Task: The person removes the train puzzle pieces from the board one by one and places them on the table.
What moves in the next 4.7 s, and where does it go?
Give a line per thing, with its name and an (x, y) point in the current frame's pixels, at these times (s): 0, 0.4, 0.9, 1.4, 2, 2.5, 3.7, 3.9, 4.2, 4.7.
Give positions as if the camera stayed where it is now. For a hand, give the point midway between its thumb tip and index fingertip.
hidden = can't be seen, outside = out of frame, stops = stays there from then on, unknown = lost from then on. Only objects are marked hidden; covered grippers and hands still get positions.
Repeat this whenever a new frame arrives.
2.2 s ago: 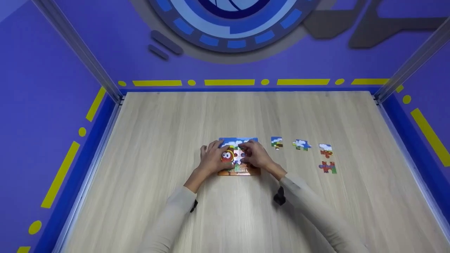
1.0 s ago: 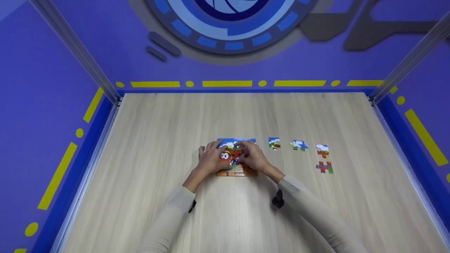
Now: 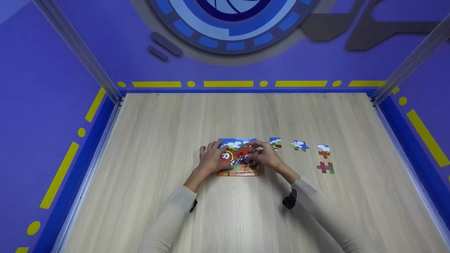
red train body puzzle piece: (245, 154) (255, 154) (280, 156) (294, 162) (301, 161) stops
right hand: (250, 154) (263, 154) (286, 156) (300, 163) (307, 163) (304, 164) (246, 160) (237, 158) (233, 156) (232, 156)

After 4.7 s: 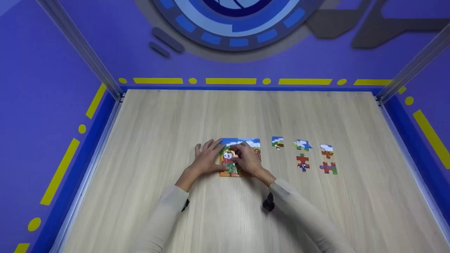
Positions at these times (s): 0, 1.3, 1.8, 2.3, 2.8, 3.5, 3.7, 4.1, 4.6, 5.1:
train face puzzle piece: (229, 155) (237, 153) (249, 157) (259, 159) (272, 158) (278, 158) stops
right hand: (233, 155) (241, 154) (254, 157) (265, 161) (278, 159) (284, 158) (283, 158) (273, 162) (258, 166) (254, 166)

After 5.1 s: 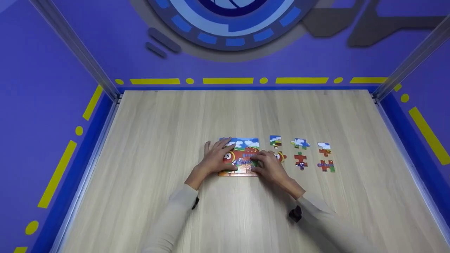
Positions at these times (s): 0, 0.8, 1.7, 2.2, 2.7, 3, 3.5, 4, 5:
cactus and rock corner puzzle piece: (252, 167) (253, 166) (255, 165) (256, 166) (277, 165) (291, 166) (308, 172) (327, 181) (331, 184)
right hand: (253, 165) (254, 166) (256, 165) (260, 164) (280, 163) (294, 164) (314, 171) (332, 179) (331, 185)

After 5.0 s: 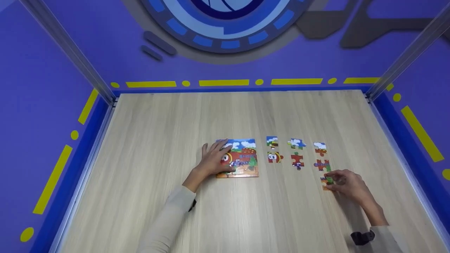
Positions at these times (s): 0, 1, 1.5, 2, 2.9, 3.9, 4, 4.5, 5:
green and orange edge puzzle piece: (238, 169) (238, 169) (238, 169) (239, 170) (238, 169) (276, 170) (283, 171) (298, 175) (300, 180)
right hand: (328, 184) (281, 170) (242, 171) (242, 170) (242, 168) (282, 168) (288, 168) (303, 173) (303, 178)

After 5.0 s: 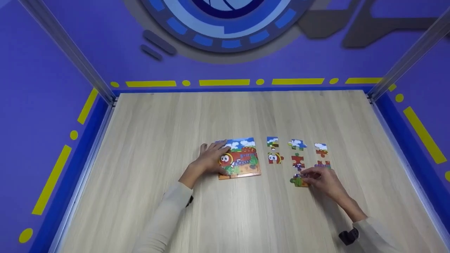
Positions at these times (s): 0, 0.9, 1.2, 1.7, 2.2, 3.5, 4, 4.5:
right hand: (304, 179) (305, 177) (293, 178) (267, 178) (239, 176) (235, 168) (233, 170) (231, 170)

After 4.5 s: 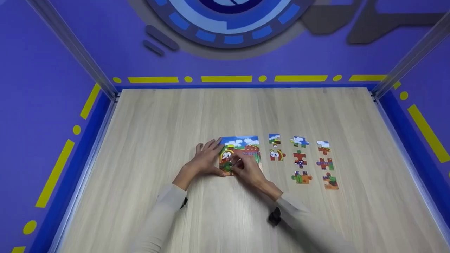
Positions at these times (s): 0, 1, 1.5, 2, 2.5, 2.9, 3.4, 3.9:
green and red corner puzzle piece: (226, 165) (256, 168) (277, 171) (279, 172) stops
right hand: (233, 166) (262, 169) (282, 171) (285, 174) (286, 172) (284, 172) (285, 173) (283, 178)

